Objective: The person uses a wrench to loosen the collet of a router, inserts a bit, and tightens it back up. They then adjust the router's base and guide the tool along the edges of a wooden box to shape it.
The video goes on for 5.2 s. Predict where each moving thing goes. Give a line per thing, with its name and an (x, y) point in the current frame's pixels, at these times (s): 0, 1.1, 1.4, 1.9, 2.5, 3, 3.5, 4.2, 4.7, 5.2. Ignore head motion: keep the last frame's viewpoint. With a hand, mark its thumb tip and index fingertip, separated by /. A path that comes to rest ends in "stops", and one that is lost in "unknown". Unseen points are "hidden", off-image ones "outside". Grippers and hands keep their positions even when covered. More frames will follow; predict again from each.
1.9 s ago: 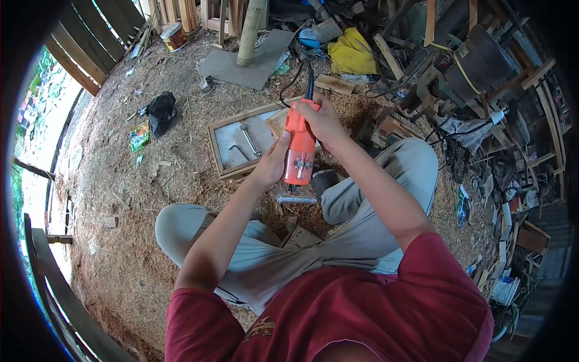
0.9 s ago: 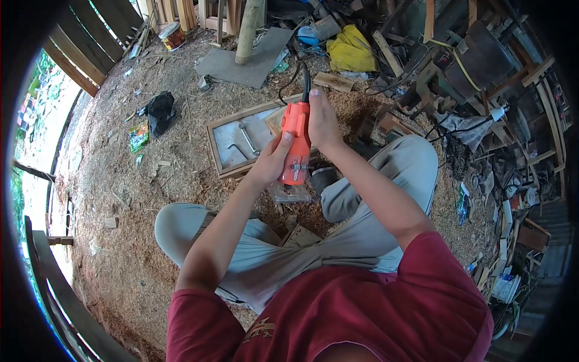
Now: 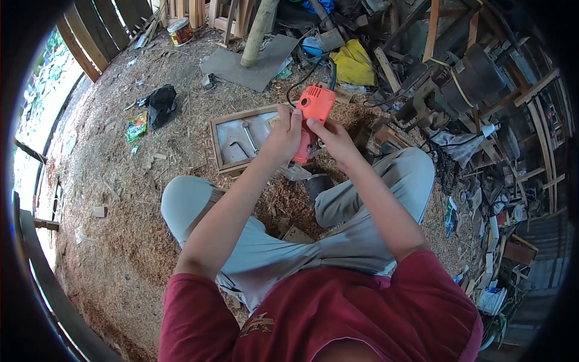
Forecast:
orange trim router: (309, 120) (368, 55) (354, 72) (351, 82) (324, 92) (319, 94) (317, 97) stops
small wooden box: (274, 121) (274, 121) (297, 118) (302, 113) (288, 105) (283, 108) stops
left hand: (296, 111)/(294, 116) (282, 145)/(269, 127) (292, 141)/(271, 115) (299, 134)/(282, 104) (297, 126)/(282, 99) (295, 125)/(276, 99) (294, 125)/(276, 102) stops
right hand: (310, 120)/(306, 118) (381, 43)/(360, 44) (359, 68)/(342, 65) (341, 85)/(341, 69) (315, 98)/(317, 83) (313, 98)/(314, 83) (311, 100)/(311, 85) stops

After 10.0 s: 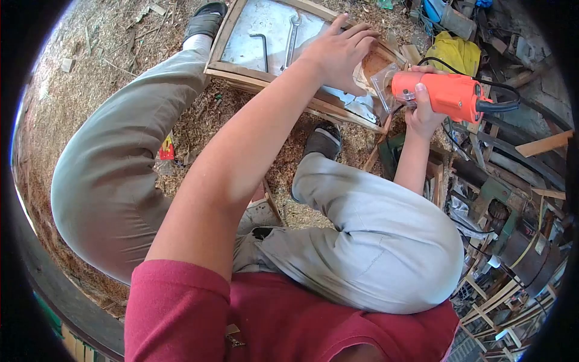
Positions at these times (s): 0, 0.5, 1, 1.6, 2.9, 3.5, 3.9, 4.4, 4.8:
orange trim router: (431, 92) (432, 86) stops
right hand: (419, 85)/(437, 71) (420, 77)/(439, 65) (415, 76)/(441, 62) (419, 77)/(440, 63) (417, 75)/(438, 60) (419, 77)/(439, 62) (417, 75)/(440, 60) (414, 72)/(433, 58) (418, 75)/(440, 61)

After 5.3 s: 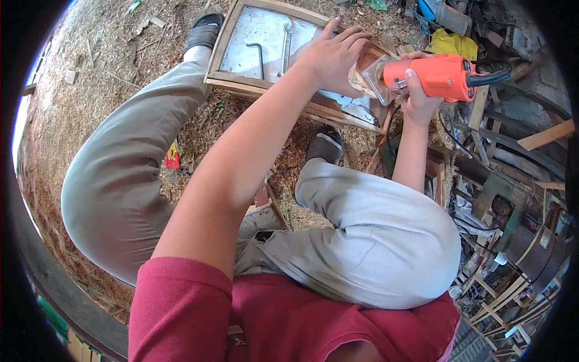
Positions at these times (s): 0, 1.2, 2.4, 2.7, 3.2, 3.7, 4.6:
orange trim router: (422, 77) (427, 82) (427, 90) stops
right hand: (407, 70)/(428, 54) (413, 75)/(432, 59) (413, 83)/(432, 68) (413, 84)/(432, 69) (412, 86)/(436, 71) (411, 87)/(434, 71) (415, 84)/(435, 71)

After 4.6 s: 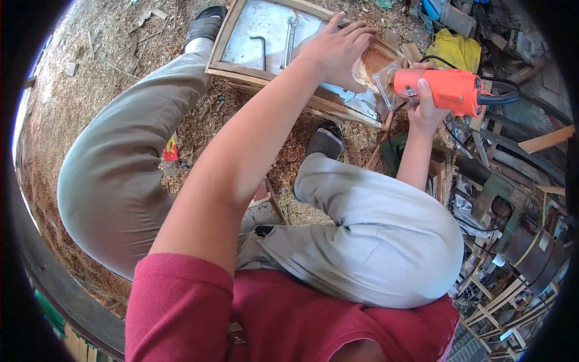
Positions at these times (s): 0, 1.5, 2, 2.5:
right hand: (420, 81)/(440, 69) (415, 72)/(436, 57) (416, 75)/(434, 61) (415, 82)/(436, 66)

